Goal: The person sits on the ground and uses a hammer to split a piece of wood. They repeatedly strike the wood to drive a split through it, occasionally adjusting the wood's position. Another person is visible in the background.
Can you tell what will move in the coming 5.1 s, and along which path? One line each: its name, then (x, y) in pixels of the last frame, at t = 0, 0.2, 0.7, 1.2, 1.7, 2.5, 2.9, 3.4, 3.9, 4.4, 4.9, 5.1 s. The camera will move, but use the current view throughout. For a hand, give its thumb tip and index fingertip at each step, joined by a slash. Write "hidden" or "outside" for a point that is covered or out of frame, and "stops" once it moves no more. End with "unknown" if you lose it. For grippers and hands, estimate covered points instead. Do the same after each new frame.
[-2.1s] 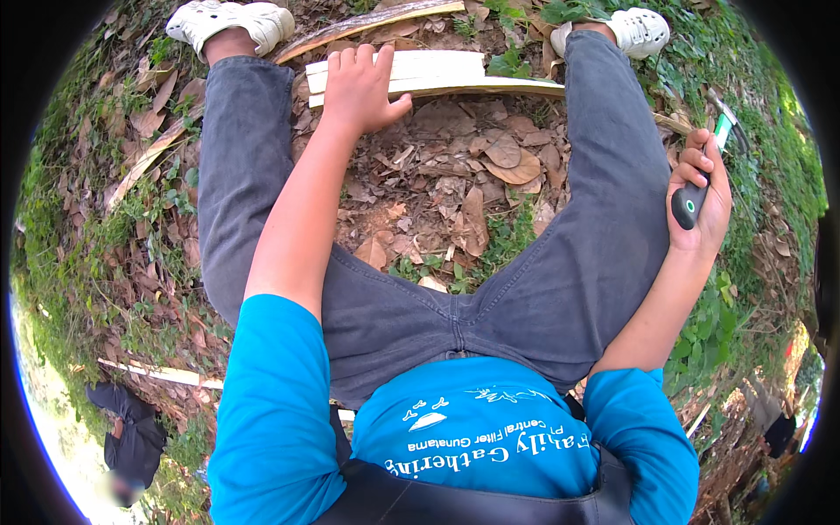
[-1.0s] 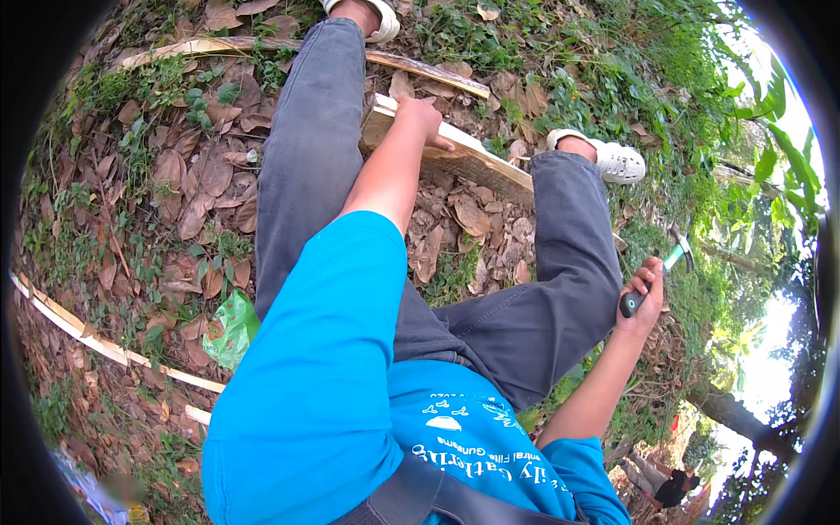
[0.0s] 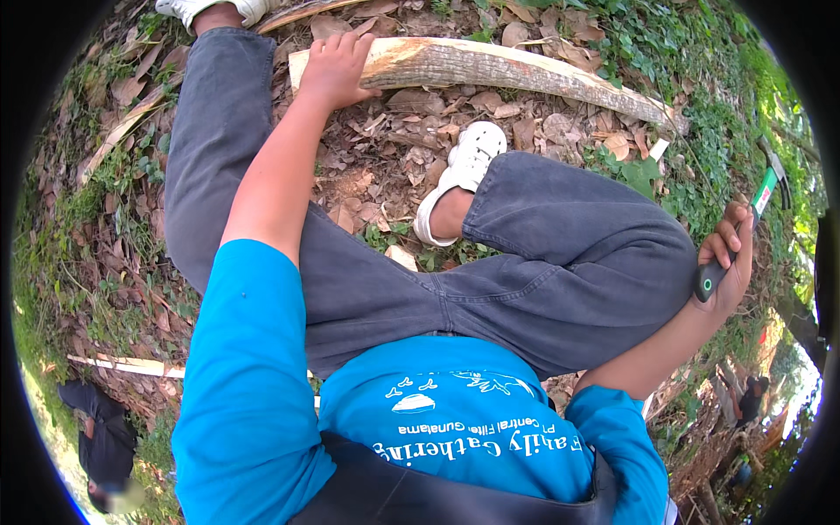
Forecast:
long split log with bark: (492, 66) (496, 66) (505, 68) (507, 65) (510, 68) (510, 68) (509, 67) (504, 64) (506, 64) (507, 63) (514, 64) (498, 57)
left hand: (375, 87)/(372, 33) (377, 86)/(373, 33) (344, 86)/(347, 38) (347, 88)/(345, 41) (350, 91)/(344, 39) (347, 90)/(338, 39) (340, 87)/(339, 40) (316, 54)/(278, 34) (280, 54)/(308, 62) (294, 53)/(307, 62) (304, 53)/(310, 62) (280, 61)/(273, 69)
right hand: (751, 223)/(740, 208) (750, 227)/(742, 210) (750, 225)/(741, 210) (744, 216)/(735, 203) (739, 219)/(731, 208) (741, 220)/(733, 206) (742, 218)/(734, 204) (742, 214)/(733, 202) (740, 215)/(733, 205) (741, 211)/(732, 201) (739, 215)/(732, 205) (739, 207)/(729, 191)

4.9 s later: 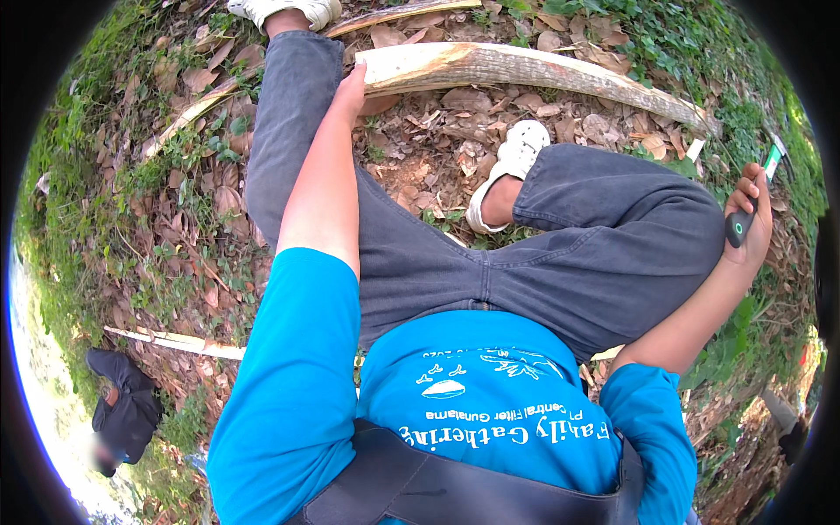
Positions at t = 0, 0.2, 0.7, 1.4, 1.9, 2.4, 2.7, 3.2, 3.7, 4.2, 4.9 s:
hammer with green and black handle: (765, 175) (763, 160) (757, 108) (774, 181) (645, 27) (655, 76) hidden (161, 42) hidden (42, 271) (88, 376)
left hand: (361, 58)/(366, 69) (340, 65)/(332, 74) (679, 150)/(668, 108) outside (329, 6)/(335, 8) outside outside (245, 524)/outside (162, 523)/outside outside unknown
right hand: (761, 175)/(753, 167) (757, 161)/(746, 149) (705, 184)/(702, 136) (775, 187)/(763, 173) (646, 39)/(629, 44) (648, 87)/(653, 105) outside (176, 31)/(191, 11) unknown

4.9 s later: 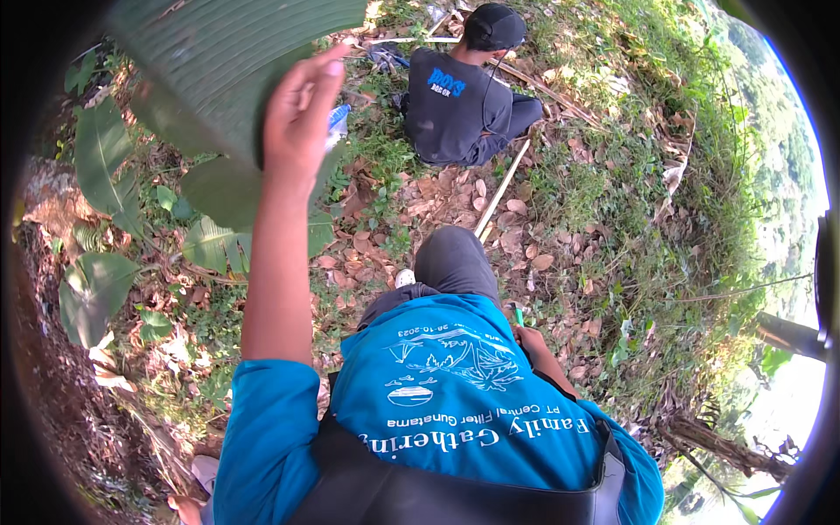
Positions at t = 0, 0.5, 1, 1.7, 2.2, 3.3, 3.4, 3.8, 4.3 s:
hammer with green and black handle: (520, 319) (521, 285) (520, 250) hidden hidden hidden hidden hidden hidden
small black plastic bag: (400, 104) (400, 104) (400, 104) (400, 104) (408, 106) (395, 89) (395, 86) (399, 97) (398, 106)
left hand: (340, 66)/(351, 48) (220, 82)/(221, 91) (326, 123)/(325, 129) (382, 115)/(385, 115) (401, 108)/(396, 108) (382, 84)/(380, 77) (382, 81)/(382, 76) (386, 100)/(385, 99) (390, 101)/(391, 101)
right hand: (519, 325)/(515, 337) (498, 290)/(502, 293) (511, 254)/(515, 269) (462, 285)/(454, 303) (455, 279)/(447, 296) (460, 269)/(453, 286) (458, 269)/(452, 286) (461, 269)/(454, 286) (464, 263)/(457, 280)

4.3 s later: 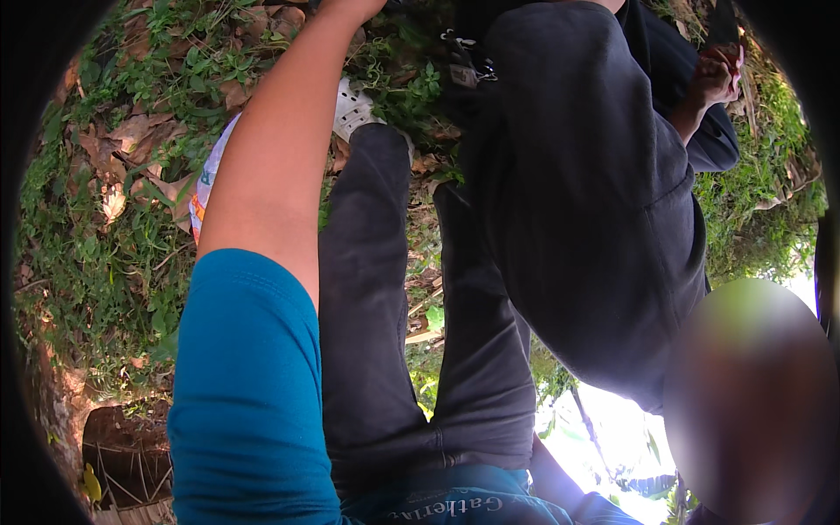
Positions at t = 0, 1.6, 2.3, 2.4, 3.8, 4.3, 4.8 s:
small black plastic bag: (394, 5) (406, 10) (415, 3) (416, 2) outside outside outside
left hand: outside outside (384, 1)/(383, 4) (384, 1)/(383, 4) outside outside outside
right hand: (506, 371)/(496, 374) (515, 364)/(507, 368) (519, 358)/(510, 361) (519, 357)/(510, 361) (520, 354)/(509, 356) (527, 349)/(517, 349) (529, 342)/(520, 341)

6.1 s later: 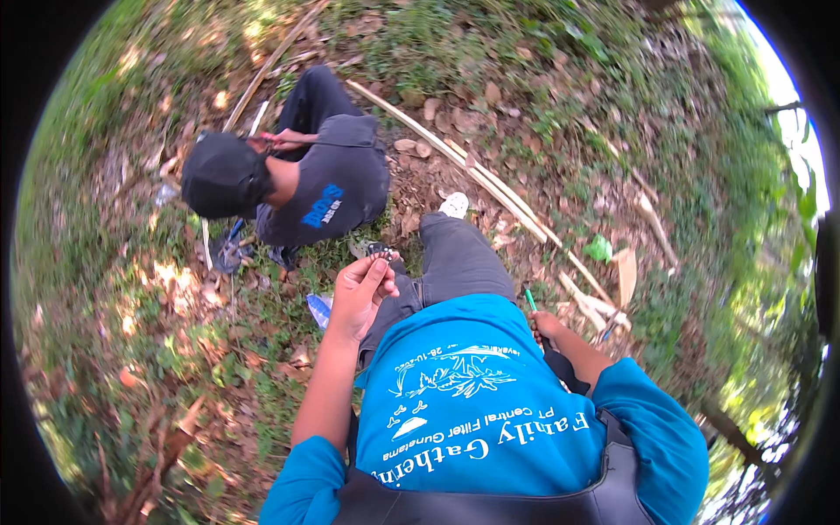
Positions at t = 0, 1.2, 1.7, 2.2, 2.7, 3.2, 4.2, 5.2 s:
hammer with green and black handle: (532, 303) hidden hidden (644, 309) (689, 291) (694, 287) (686, 236) (692, 248)
bunch of metal nails: (383, 256) (657, 227) (704, 229) (710, 211) (723, 214) (704, 229) hidden (626, 211)
left hand: (380, 259)/(394, 254) (658, 226)/(655, 231) (705, 226)/(700, 229) (711, 212)/(709, 215) (724, 215)/(721, 217) (705, 229)/(702, 229) (680, 204)/(677, 203) (626, 213)/(623, 213)
right hand: (532, 312)/(526, 319) (542, 331)/(539, 338) (595, 298)/(593, 301) (641, 309)/(640, 313) (689, 288)/(687, 291) (693, 291)/(692, 292) (687, 235)/(685, 234) (695, 244)/(691, 238)

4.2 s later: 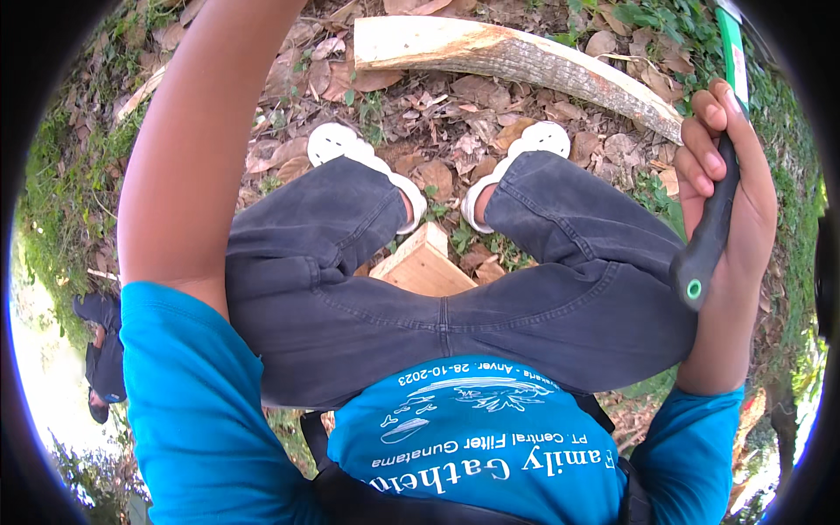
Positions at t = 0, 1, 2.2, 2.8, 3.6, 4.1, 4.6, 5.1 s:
hammer with green and black handle: (730, 118) (771, 271) (785, 227) (788, 232) (743, 208) (732, 156) (731, 149) (729, 142)
long split log with bark: (538, 59) (538, 59) (538, 59) (538, 59) (538, 59) (538, 59) (564, 81) (560, 81)
bunch of metal nails: hidden (366, 91) (342, 127) (342, 122) hidden hidden hidden hidden
right hand: (735, 109)/(717, 100) (804, 287)/(782, 176) (806, 216)/(744, 82) (812, 220)/(753, 84) (748, 211)/(719, 147) (728, 162)/(702, 116) (727, 159)/(698, 111) (724, 157)/(698, 112)

